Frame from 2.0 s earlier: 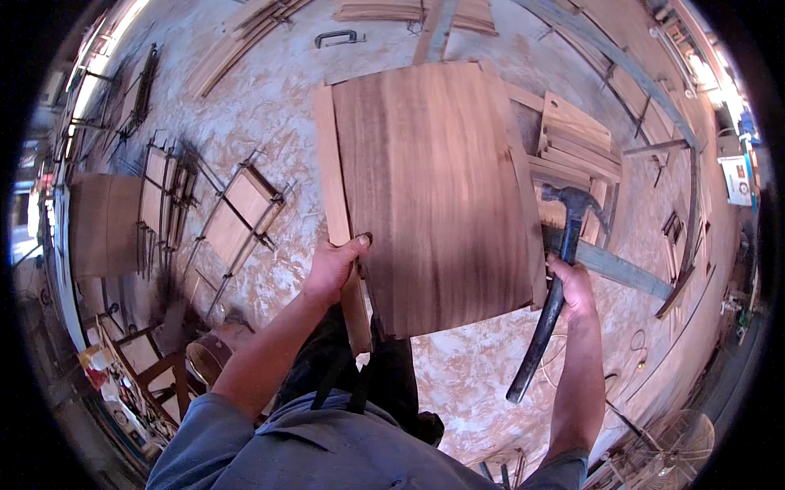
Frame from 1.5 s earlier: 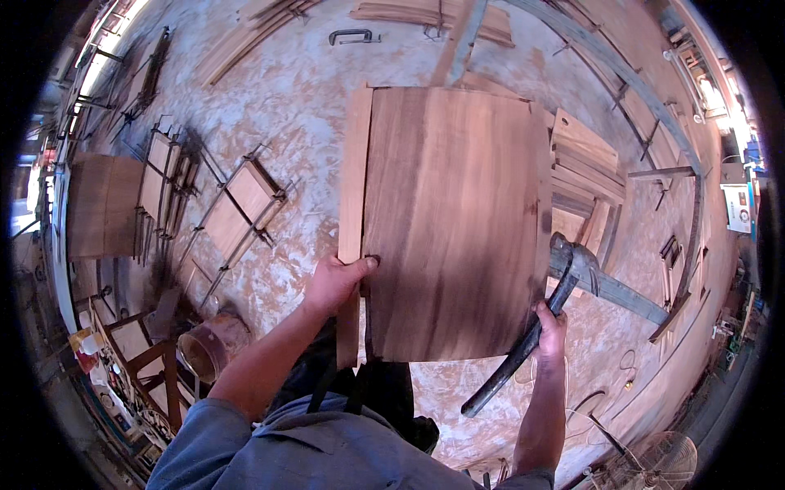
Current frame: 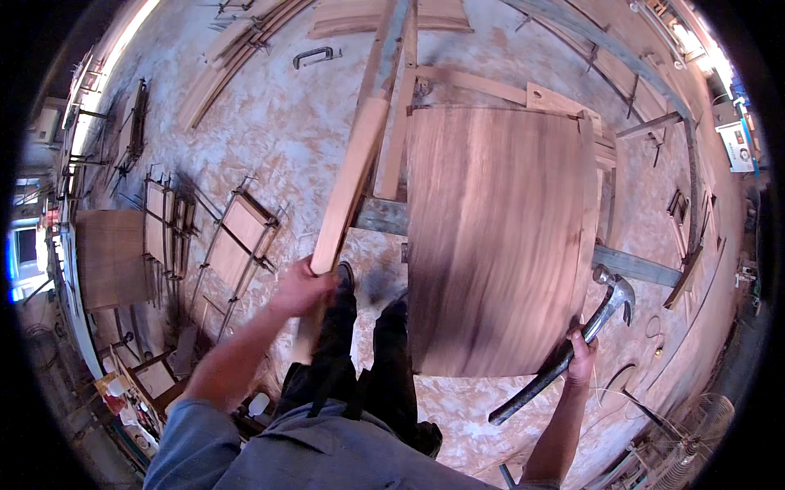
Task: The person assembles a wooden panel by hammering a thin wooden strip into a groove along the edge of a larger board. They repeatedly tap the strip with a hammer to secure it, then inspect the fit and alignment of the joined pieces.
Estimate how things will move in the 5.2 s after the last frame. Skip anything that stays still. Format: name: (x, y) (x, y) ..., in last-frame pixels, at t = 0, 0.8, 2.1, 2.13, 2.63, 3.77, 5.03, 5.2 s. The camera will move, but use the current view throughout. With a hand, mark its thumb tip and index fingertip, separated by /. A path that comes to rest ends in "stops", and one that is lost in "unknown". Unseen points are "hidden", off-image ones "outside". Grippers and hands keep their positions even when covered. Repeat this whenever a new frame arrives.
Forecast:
large wooden panel: (497, 239) (490, 242) (468, 227) (466, 223) (443, 237) (428, 259) (386, 259) (321, 237)
claw hammer: (577, 345) (567, 344) (529, 418) (524, 409) (542, 396) (535, 371) (530, 364) (527, 368)
long wooden strip: (336, 218) (350, 223) hidden hidden hidden hidden (354, 193) (354, 193)
long wooden strip: (589, 220) (574, 237) (564, 241) (565, 237) (569, 216) (563, 204) (537, 197) (478, 164)
left hand: (335, 274)/(329, 266) (352, 220)/(358, 235) (404, 248)/(404, 219) (401, 242)/(400, 213) (359, 253)/(364, 219) (316, 279)/(332, 243) (250, 295)/(276, 259) (188, 291)/(219, 254)
right hand: (574, 331)/(573, 334) (567, 324)/(563, 329) (504, 410)/(517, 408) (497, 405)/(510, 405) (500, 355)/(522, 349) (494, 351)/(514, 345) (495, 337)/(514, 332) (499, 351)/(514, 349)

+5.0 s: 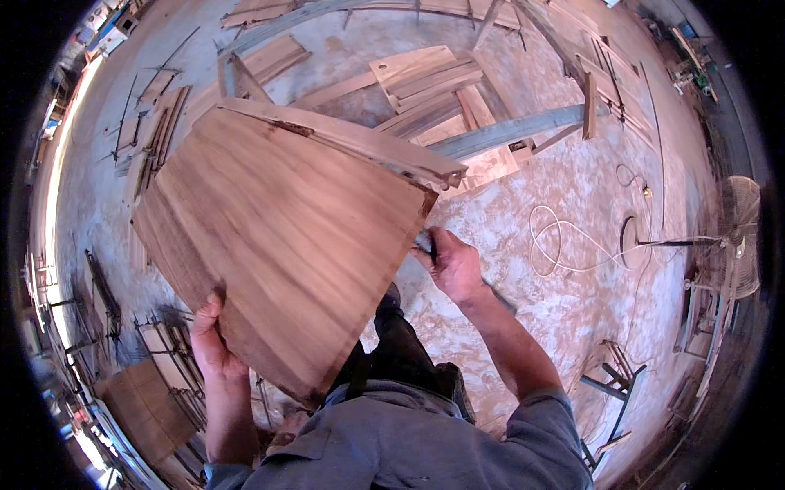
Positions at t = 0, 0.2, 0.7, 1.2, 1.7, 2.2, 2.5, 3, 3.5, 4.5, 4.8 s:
large wooden panel: (280, 239) (239, 251) (169, 335) (184, 355) (187, 347) (167, 319) (163, 303) (158, 299) (174, 326) (199, 341) (201, 344)
claw hammer: (432, 247) (451, 259) (379, 171) (296, 154) (260, 170) stops
long wooden strip: (350, 137) (301, 148) (185, 244) (193, 279) (182, 273) (168, 232) (167, 205) (174, 178) (292, 85) (295, 151) (295, 147)
short wooden batten: hidden hidden hidden hidden hidden hidden hidden (215, 195) (210, 236) (220, 255) (223, 253)
left hand: (208, 301)/(218, 277) (175, 321)/(188, 296) (164, 414)/(169, 401) (204, 436)/(203, 421) (213, 431)/(212, 412) (207, 419)/(201, 397) (207, 410)/(203, 394) (193, 409)/(186, 390) (192, 421)/(187, 401) (209, 424)/(206, 407) (215, 424)/(214, 406)
right hand: (417, 255)/(433, 243) (439, 267)/(454, 259) (390, 193)/(403, 179) (299, 157)/(319, 147) (248, 264)/(266, 280) (246, 229)/(264, 242) (259, 213)/(274, 234) (264, 190)/(273, 209) (350, 115)/(356, 135) (377, 179)/(381, 159) (375, 176)/(377, 150)

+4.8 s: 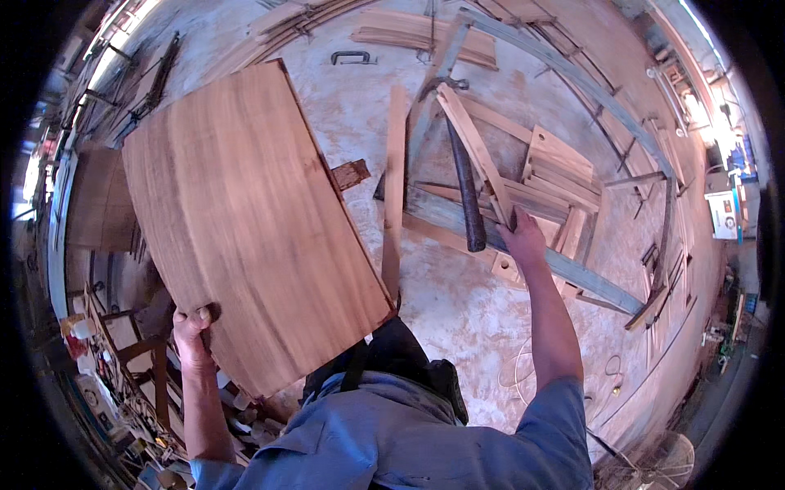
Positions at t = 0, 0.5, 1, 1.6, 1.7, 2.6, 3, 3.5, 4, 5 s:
large wooden panel: (249, 227) (258, 228) (308, 262) (257, 217) (204, 196) (192, 277) (207, 261) (233, 246) (246, 258) (184, 354)
claw hammer: (464, 165) (464, 165) (464, 165) (464, 165) (464, 165) (464, 165) (464, 165) (464, 165) (465, 161) (167, 398)
long wooden strip: (481, 157) (489, 184) (489, 184) (489, 184) (489, 184) (518, 178) (550, 226) (553, 221) (550, 240) (550, 240)
short wooden batten: (350, 174) (370, 169) (401, 143) (400, 108) (352, 108) (254, 266) (254, 252) (286, 246) (261, 264) (268, 292)
left hand: (204, 315)/(205, 288) (208, 315)/(209, 290) (223, 328)/(243, 295) (167, 312)/(175, 270) (137, 308)/(135, 273) (176, 346)/(174, 326) (176, 330)/(176, 314) (194, 329)/(196, 312) (221, 342)/(216, 330) (191, 374)/(186, 369)
right hand: (498, 228)/(515, 211) (406, 216)/(403, 198) (374, 160)/(359, 171) (393, 133)/(377, 124) (433, 145)/(423, 133) (526, 239)/(535, 231) (558, 278)/(567, 269) (537, 262)/(560, 246) (472, 177)/(485, 175) (290, 381)/(277, 350)

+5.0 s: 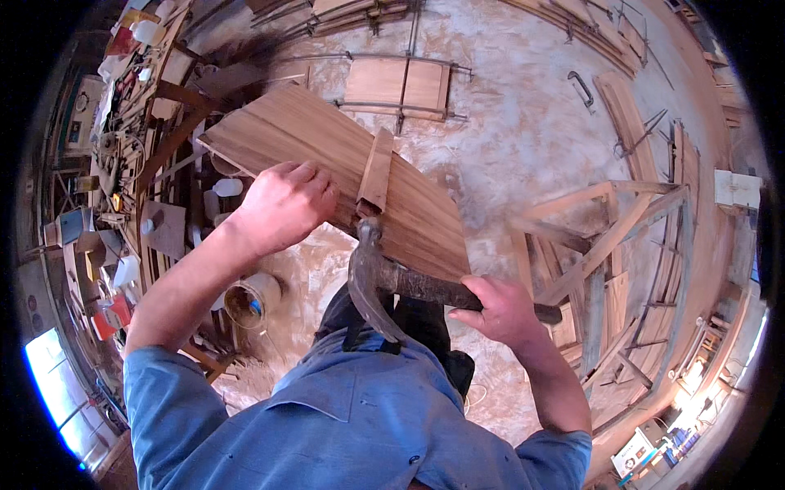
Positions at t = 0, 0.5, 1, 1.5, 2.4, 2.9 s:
large wooden panel: (337, 178) (312, 170) (326, 185) (349, 189) (300, 222) (319, 240)
claw hammer: (442, 290) (408, 281) (418, 277) (457, 275) (612, 290) (617, 269)
short wooden batten: (375, 171) (363, 177) (380, 170) (421, 137) (488, 146) (488, 146)
left hand: (320, 206)/(319, 196) (291, 215)/(299, 193) (294, 214)/(310, 190) (300, 210)/(317, 191) (268, 273)/(265, 260) (294, 308)/(287, 296)
right hand: (450, 316)/(466, 280) (427, 315)/(439, 285) (422, 308)/(442, 283) (451, 295)/(469, 277) (614, 273)/(614, 281) (623, 251)/(630, 258)

